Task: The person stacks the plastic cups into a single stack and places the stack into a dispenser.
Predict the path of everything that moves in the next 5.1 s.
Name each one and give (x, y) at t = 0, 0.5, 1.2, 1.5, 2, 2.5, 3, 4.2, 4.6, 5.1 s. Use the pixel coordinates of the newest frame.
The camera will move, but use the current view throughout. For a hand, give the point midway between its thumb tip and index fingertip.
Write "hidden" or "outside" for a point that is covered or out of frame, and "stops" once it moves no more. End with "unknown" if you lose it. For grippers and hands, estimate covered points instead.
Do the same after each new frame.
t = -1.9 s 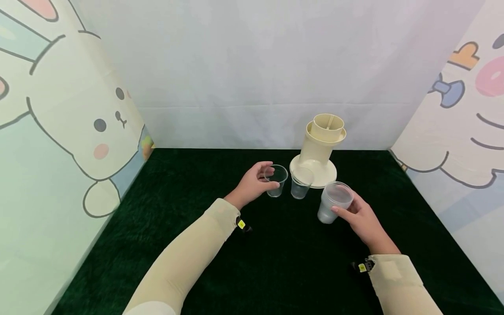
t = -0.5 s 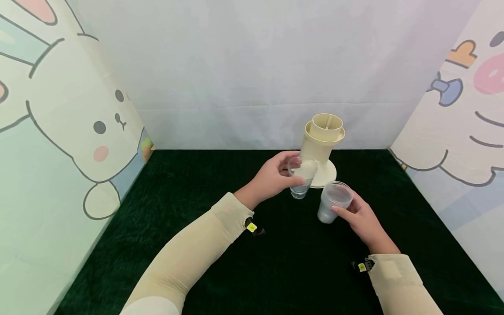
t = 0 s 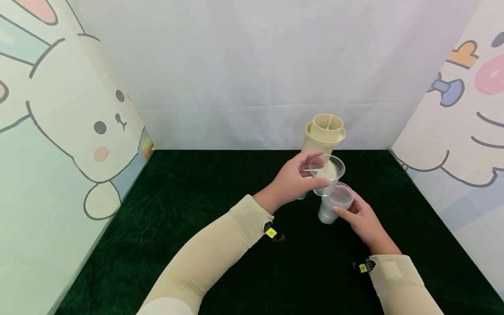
clear plastic cup: (326, 174) (348, 177) (342, 186) (341, 191) (338, 195) hidden hidden hidden hidden hidden
clear plastic cup: (301, 193) (301, 193) (301, 193) (301, 193) (301, 193) (301, 193) (301, 193) (303, 184) stops
left hand: (330, 166) (354, 167) (351, 176) (348, 182) (346, 184) (337, 175) (317, 162) (309, 176) stops

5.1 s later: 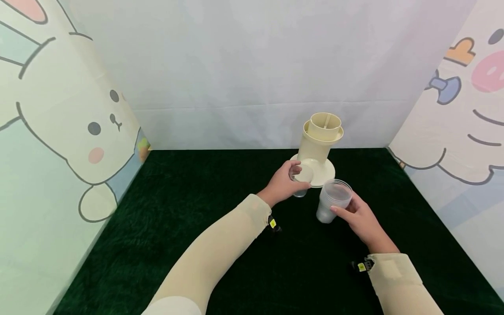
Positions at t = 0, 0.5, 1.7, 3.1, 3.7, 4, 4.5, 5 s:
clear plastic cup: (301, 181) (304, 177) (321, 169) (341, 191) (337, 196) hidden hidden hidden
left hand: (308, 173) (310, 168) (329, 159) (351, 184) (346, 188) (340, 186) (330, 194) (331, 195)

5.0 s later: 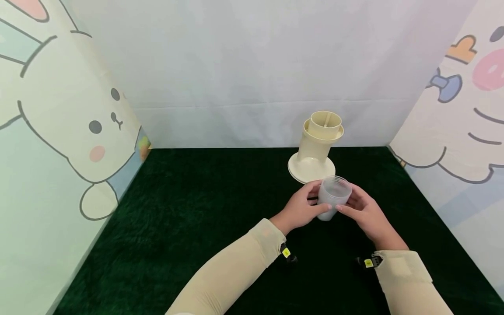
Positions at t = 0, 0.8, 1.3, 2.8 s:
stack of clear plastic cups: (332, 199) (335, 161) (338, 130) (331, 105)
left hand: (331, 193) (335, 149) (337, 117) (329, 96)
right hand: (341, 192) (343, 148) (346, 114) (338, 92)

